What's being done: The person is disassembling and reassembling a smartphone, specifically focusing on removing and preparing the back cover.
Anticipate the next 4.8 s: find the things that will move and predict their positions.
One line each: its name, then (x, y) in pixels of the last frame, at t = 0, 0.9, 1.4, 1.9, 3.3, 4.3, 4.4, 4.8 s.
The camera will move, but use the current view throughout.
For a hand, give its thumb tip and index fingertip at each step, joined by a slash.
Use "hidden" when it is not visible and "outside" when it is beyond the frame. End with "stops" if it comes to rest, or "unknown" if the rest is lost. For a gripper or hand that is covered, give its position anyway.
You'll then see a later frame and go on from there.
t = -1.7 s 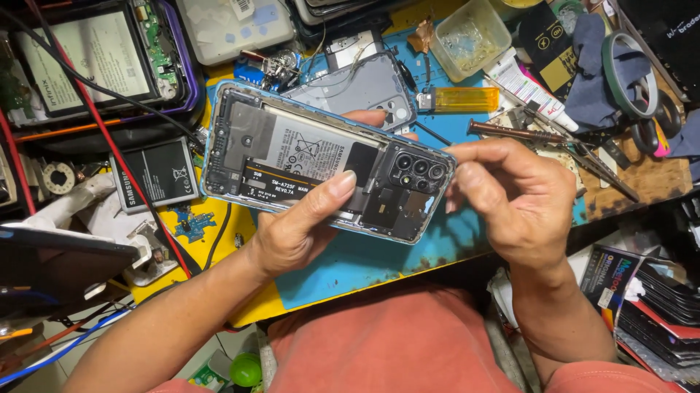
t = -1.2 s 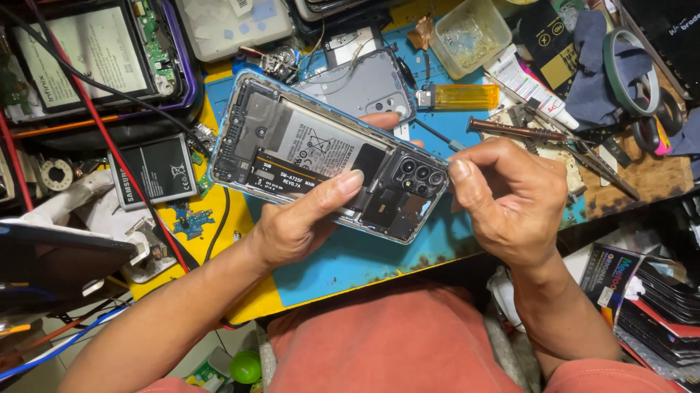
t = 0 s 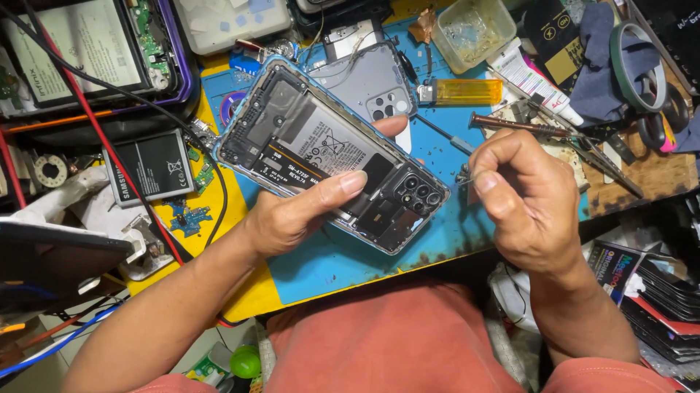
blue smartphone with exposed internals: (331, 156) (332, 165) (334, 161) (332, 160) (327, 145) (352, 176) (349, 173) (346, 172)
black camera lens cover: (420, 193) (420, 210) (420, 207) (418, 205) (411, 180) (428, 224) (427, 219) (423, 216)
left hand: (359, 176)/(395, 127) (359, 187)/(403, 143) (358, 181)/(402, 134) (358, 181)/(401, 135) (346, 160)/(383, 117) (369, 197)/(408, 158) (371, 197)/(408, 158) (372, 192)/(411, 151)
right hand: (487, 172)/(483, 182) (429, 188)/(438, 205) (450, 199)/(438, 192) (449, 200)/(435, 190) (461, 176)/(441, 166) (423, 167)/(429, 196) (431, 164)/(432, 179) (439, 180)/(428, 176)

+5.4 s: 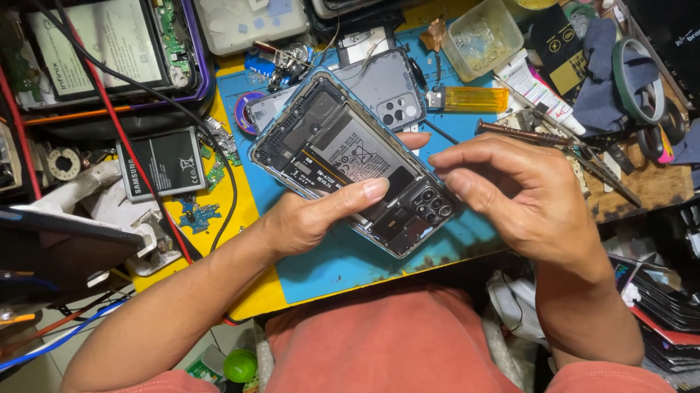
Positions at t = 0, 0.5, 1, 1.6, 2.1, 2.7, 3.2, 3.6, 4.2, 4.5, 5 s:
blue smartphone with exposed internals: (352, 164) (364, 174) (372, 190) (375, 189) (379, 199) (376, 196) (383, 204) (374, 191) (382, 205) (387, 212) (388, 215)
black camera lens cover: (432, 205) (439, 216) (434, 237) (435, 236) (438, 247) (436, 244) (442, 254) (435, 240) (441, 252) (440, 260) (443, 263)
left hand: (380, 184)/(417, 139) (386, 192)/(420, 145) (396, 205)/(428, 162) (398, 204)/(424, 157) (404, 214)/(432, 156) (402, 208)/(434, 157) (406, 217)/(422, 207) (398, 206)/(422, 138) (409, 218)/(395, 225) (411, 230)/(425, 227) (412, 233)/(399, 240)
right hand: (451, 173)/(437, 162) (446, 176)/(443, 160) (420, 170)/(430, 186) (424, 176)/(424, 172) (428, 179)/(419, 164) (425, 181)/(414, 159) (424, 138)/(452, 188) (431, 199)/(428, 182) (412, 156)/(423, 173) (430, 133)/(426, 180) (418, 161)/(425, 182)

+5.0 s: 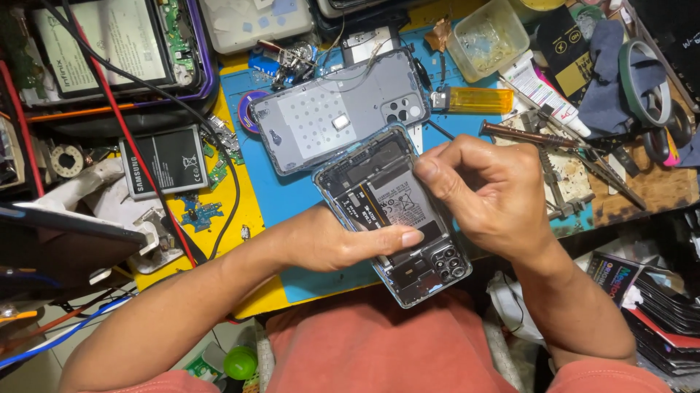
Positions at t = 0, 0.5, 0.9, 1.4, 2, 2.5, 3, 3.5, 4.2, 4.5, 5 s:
black camera lens cover: (448, 264) (442, 270) (438, 272) (439, 277) (438, 274) (438, 278) (438, 275) (437, 275) (435, 277) (436, 273) (439, 269)
left hand: (417, 234)/(404, 241) (419, 239)/(422, 243) (417, 239)/(414, 241) (417, 244)/(395, 251) (417, 244)/(402, 251) (419, 246)/(447, 218) (417, 244)/(446, 220) (413, 239)/(412, 240) (414, 236)/(433, 213) (407, 235)/(438, 170) (411, 231)/(442, 208)
right hand: (423, 162)/(430, 183) (439, 130)/(432, 149) (426, 153)/(427, 154) (427, 150)/(428, 154) (427, 154)/(427, 151) (426, 150)/(426, 151) (433, 146)/(425, 145) (440, 162)/(423, 138) (409, 159)/(422, 155) (440, 181)/(427, 140) (444, 149)/(439, 114)

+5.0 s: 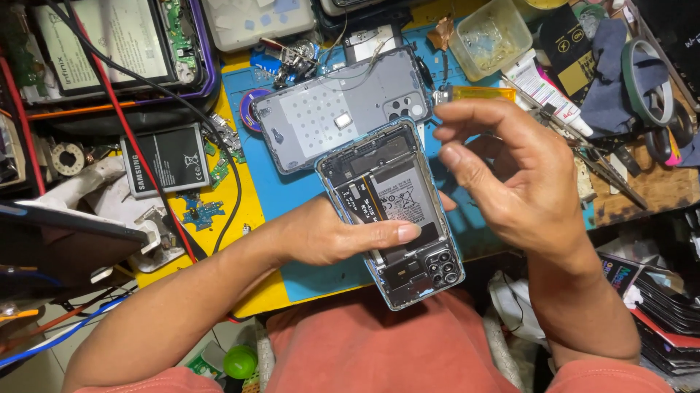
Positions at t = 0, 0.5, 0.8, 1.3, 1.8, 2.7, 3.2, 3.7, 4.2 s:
blue smartphone with exposed internals: (390, 214) (390, 213) (387, 205) (379, 197) (365, 244) (356, 150) (358, 140) (356, 144) (352, 148)
left hand: (415, 229)/(445, 207) (414, 229)/(427, 213) (412, 224)/(445, 190) (413, 278)/(434, 115) (398, 182)/(424, 176) (340, 124)/(348, 96) (290, 115)/(294, 87) (292, 102)/(341, 86) (291, 100)/(345, 98)
right hand: (448, 148)/(442, 112) (397, 170)/(425, 142) (464, 120)/(462, 90) (458, 211)/(458, 186) (425, 217)/(396, 207) (413, 154)/(409, 146) (372, 209)/(402, 138) (403, 171)/(407, 132) (413, 169)/(422, 150)

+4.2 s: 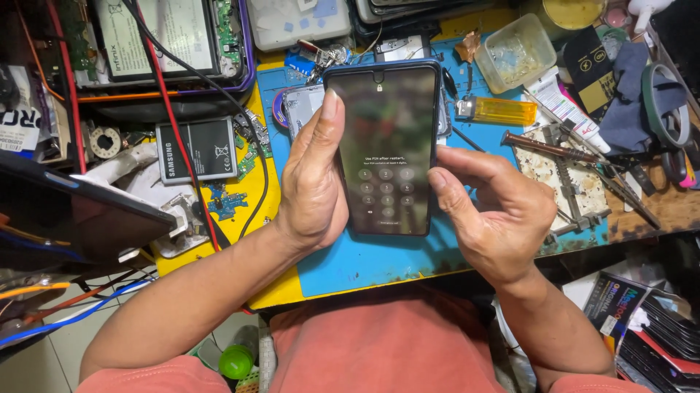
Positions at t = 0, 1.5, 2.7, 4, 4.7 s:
blue smartphone with exposed internals: (385, 147) (374, 205) (396, 207) (321, 71) (424, 51)
black camera lens cover: hidden (393, 155) hidden outside (364, 16)
left hand: (333, 99)/(382, 100) (400, 147)/(440, 162) (410, 180)/(397, 189) (302, 40)/(298, 41) (393, 68)/(396, 52)
right hand: (437, 173)/(448, 155) (414, 149)/(408, 133) (427, 133)/(441, 104) (397, 142)/(405, 38) (429, 129)/outside

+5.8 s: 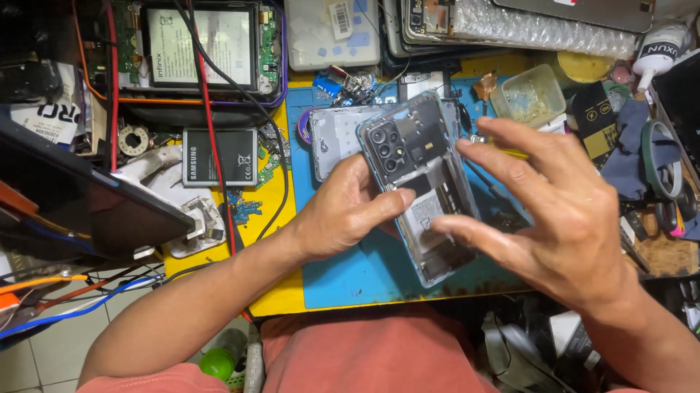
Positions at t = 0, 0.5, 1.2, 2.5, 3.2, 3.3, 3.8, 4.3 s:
blue smartphone with exposed internals: (424, 188) (427, 239) (422, 243) (414, 240) (408, 237) (407, 237) (414, 240) (414, 239)
black camera lens cover: (387, 148) (421, 190) (426, 193) (436, 184) (442, 184) (449, 183) (476, 161) (475, 162)
left hand: (413, 193)/(425, 161) (413, 233)/(421, 225) (413, 234)/(427, 224) (423, 224)/(435, 225) (419, 233)/(427, 220) (419, 231)/(435, 213) (418, 232)/(428, 226) (416, 232)/(422, 227)
right hand: (436, 221)/(466, 147) (417, 207)/(429, 163) (423, 207)/(436, 170) (463, 174)/(463, 158) (437, 198)/(451, 172) (454, 193)/(459, 177) (507, 153)/(501, 163) (505, 158)/(499, 163)

